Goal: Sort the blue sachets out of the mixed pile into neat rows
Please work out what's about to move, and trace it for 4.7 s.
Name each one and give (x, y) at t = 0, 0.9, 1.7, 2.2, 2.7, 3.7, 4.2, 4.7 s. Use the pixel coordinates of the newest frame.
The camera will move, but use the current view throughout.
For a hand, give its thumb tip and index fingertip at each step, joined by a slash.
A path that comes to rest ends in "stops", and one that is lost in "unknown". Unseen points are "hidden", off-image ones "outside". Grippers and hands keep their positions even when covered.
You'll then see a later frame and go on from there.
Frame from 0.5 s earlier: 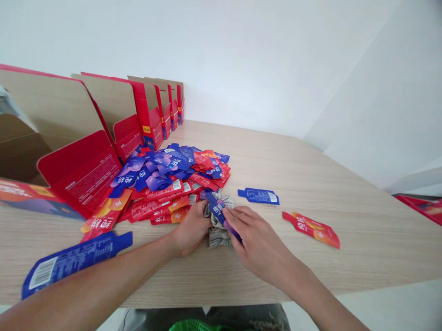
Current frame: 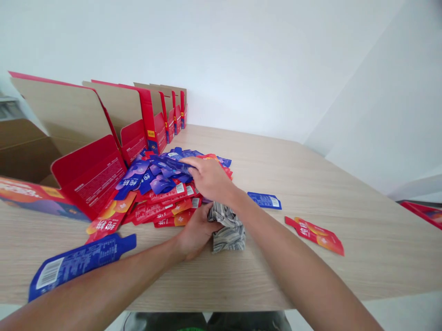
grey striped cloth: (227, 229) (230, 228) (218, 252) (225, 254) (219, 233) (218, 234) (238, 240) (231, 260)
blue sachet: (264, 200) (253, 198) (221, 220) (224, 219) (222, 240) (178, 160) hidden hidden
red and orange sachet: (317, 235) (317, 235) (317, 235) (317, 235) (317, 235) (317, 235) (295, 219) (281, 204)
left hand: (237, 229)/(232, 211) (240, 228)/(233, 212) (235, 232)/(232, 213) (237, 230)/(232, 211) (235, 226)/(230, 215) (237, 232)/(234, 218) (243, 235)/(236, 217) (241, 243)/(235, 222)
right hand: (192, 169)/(175, 161) (258, 202)/(250, 196) (223, 232)/(218, 211) (231, 205)/(225, 191) (233, 242)/(214, 225) (184, 183)/(191, 161) (301, 226)/(298, 216) (287, 215)/(276, 201)

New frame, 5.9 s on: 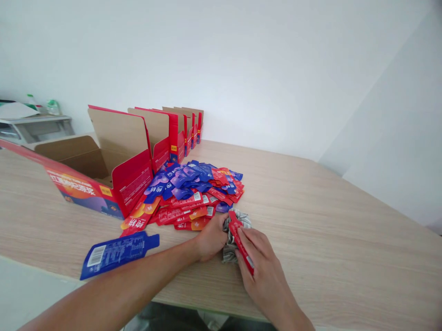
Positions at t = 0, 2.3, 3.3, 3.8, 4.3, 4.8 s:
grey striped cloth: (233, 235) (13, 201) (13, 201) hidden hidden hidden
red and orange sachet: (241, 242) (240, 203) (165, 240) stops
blue sachet: (117, 254) (127, 253) (132, 229) (258, 192) (302, 196) (302, 192)
left hand: (248, 241)/(243, 231) (118, 275)/(127, 249) (134, 232)/(133, 233) (236, 226)/(229, 206) (287, 315)/(289, 302) (293, 308)/(290, 302)
right hand: (239, 250)/(232, 229) (234, 203)/(229, 195) (152, 274)/(163, 234) (262, 195)/(259, 201) (309, 194)/(310, 198) (300, 197)/(306, 198)

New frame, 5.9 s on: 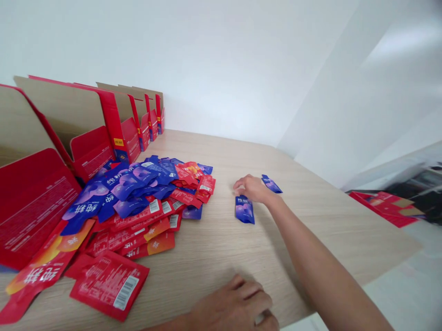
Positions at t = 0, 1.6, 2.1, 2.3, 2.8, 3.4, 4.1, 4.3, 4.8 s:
blue sachet: (244, 209) (266, 182) stops
blue sachet: (204, 170) (204, 170) (217, 170) (224, 169) (253, 184) (254, 180) stops
blue sachet: hidden hidden hidden hidden hidden hidden (143, 173) (153, 164) (242, 183)
left hand: (268, 327)/(267, 319) (271, 317)/(265, 309) unknown
right hand: (236, 193)/(235, 192) (227, 174)/(227, 167) unknown

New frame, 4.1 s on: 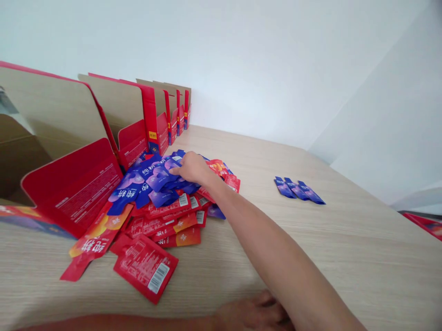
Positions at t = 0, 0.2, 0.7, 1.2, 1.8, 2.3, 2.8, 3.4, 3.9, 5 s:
blue sachet: (173, 165) (183, 158) (268, 186) (271, 183) stops
blue sachet: hidden hidden hidden hidden (188, 171) (215, 172) (263, 218) (297, 213) (319, 220) (329, 218)
left hand: outside outside outside outside/(293, 322) outside/(293, 330) outside outside outside outside outside
right hand: (169, 171)/(179, 171) (191, 158)/(196, 164) (276, 185)/(278, 187) (267, 188)/(266, 182) (182, 175)/(195, 172) (230, 165)/(230, 160) (246, 193)/(247, 189) (303, 216)/(300, 207) (323, 223)/(323, 222) (323, 216)/(328, 212)

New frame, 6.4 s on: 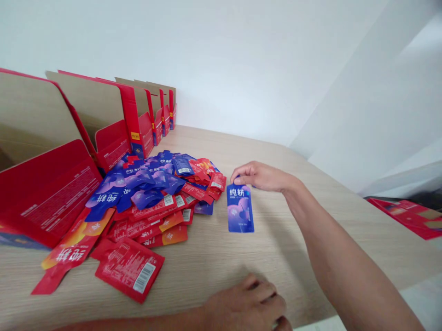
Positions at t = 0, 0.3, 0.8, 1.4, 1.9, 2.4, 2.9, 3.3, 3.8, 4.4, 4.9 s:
blue sachet: (240, 207) (255, 237) (269, 219) (286, 207) (292, 203) (293, 203) (297, 206) stops
blue sachet: (182, 165) (182, 165) (182, 165) (182, 165) (182, 165) (182, 165) (182, 165) (180, 166) (195, 161) (260, 214) (268, 204)
left hand: (280, 323)/(274, 317) outside/(280, 319) (283, 325)/(282, 320) (281, 328)/(278, 319) (280, 328)/(279, 318) (279, 330)/(277, 316) (284, 324)/(284, 319) (288, 324)/(275, 310) (280, 323)/(271, 317) (284, 329)/(279, 318) (279, 330)/(278, 318)
right hand: (231, 183)/(232, 188) (244, 213)/(238, 202) (276, 224)/(271, 211) (283, 212)/(287, 211) (289, 205)/(294, 205) (289, 203)/(295, 205) (259, 191)/(261, 183) (187, 180)/(181, 165) (207, 165)/(205, 167) (273, 219)/(272, 207) (268, 209)/(269, 203)

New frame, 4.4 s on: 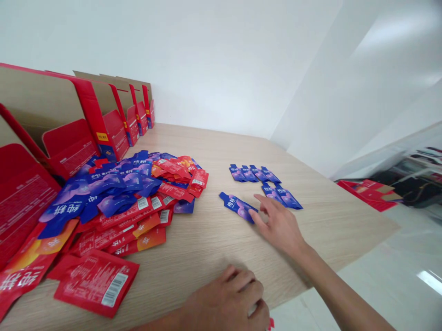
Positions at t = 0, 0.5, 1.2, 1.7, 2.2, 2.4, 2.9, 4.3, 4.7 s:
blue sachet: (239, 207) (247, 196) (256, 191) stops
blue sachet: hidden hidden hidden (146, 186) (151, 188) (197, 195) (246, 205) (243, 194) (242, 191)
right hand: (251, 210)/(250, 199) (248, 201)/(249, 195) (258, 196)/(262, 195) (170, 196)/(171, 182) (162, 196)/(157, 190) (213, 203)/(204, 197) (254, 209)/(256, 200) (242, 203)/(240, 199) (238, 200)/(237, 196)

